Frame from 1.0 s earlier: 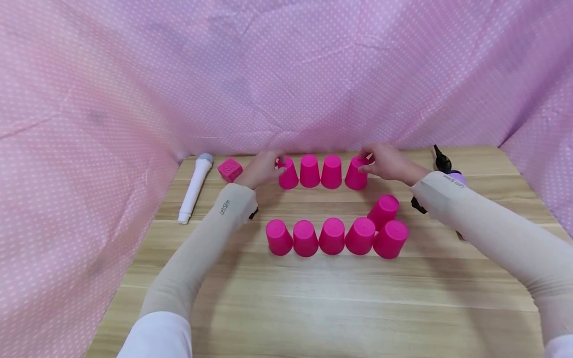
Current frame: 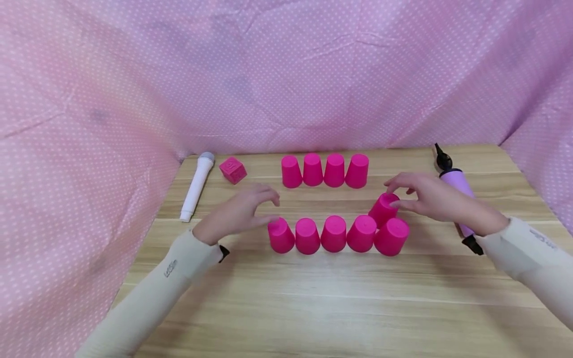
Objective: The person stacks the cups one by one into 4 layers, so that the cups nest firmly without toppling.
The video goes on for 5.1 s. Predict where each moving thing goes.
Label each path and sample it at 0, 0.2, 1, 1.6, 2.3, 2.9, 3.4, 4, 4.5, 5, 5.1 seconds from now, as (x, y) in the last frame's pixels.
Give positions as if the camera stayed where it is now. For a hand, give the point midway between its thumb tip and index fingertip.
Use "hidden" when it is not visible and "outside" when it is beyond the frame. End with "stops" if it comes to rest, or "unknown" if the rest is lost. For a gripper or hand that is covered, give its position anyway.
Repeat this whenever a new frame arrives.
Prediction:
pink plastic cup: (383, 209) (383, 209) (384, 209) (390, 213) (388, 211) (356, 149) stops
pink plastic cup: (281, 236) (281, 236) (280, 237) (285, 242) (281, 236) (297, 153) (300, 150) stops
left hand: (275, 213) (275, 231) (274, 238) (279, 243) (275, 231) (295, 146) (297, 141) (304, 215) (305, 243) stops
right hand: (390, 202) (393, 207) (391, 207) (395, 210) (394, 203) (356, 140) (353, 139) (352, 214) (341, 240) stops

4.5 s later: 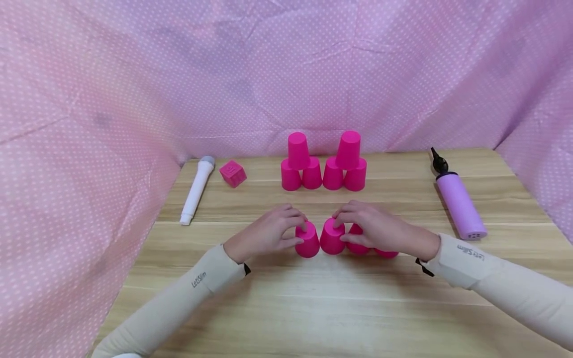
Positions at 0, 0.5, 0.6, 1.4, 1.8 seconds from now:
pink plastic cup: (307, 240) (306, 239) (306, 239) (306, 240) (293, 189)
pink plastic cup: (332, 237) (332, 237) (332, 237) (333, 237) (327, 187)
left hand: (302, 241) (303, 240) (303, 239) (303, 240) (285, 187)
right hand: (337, 237) (336, 238) (336, 238) (335, 238) (334, 184)

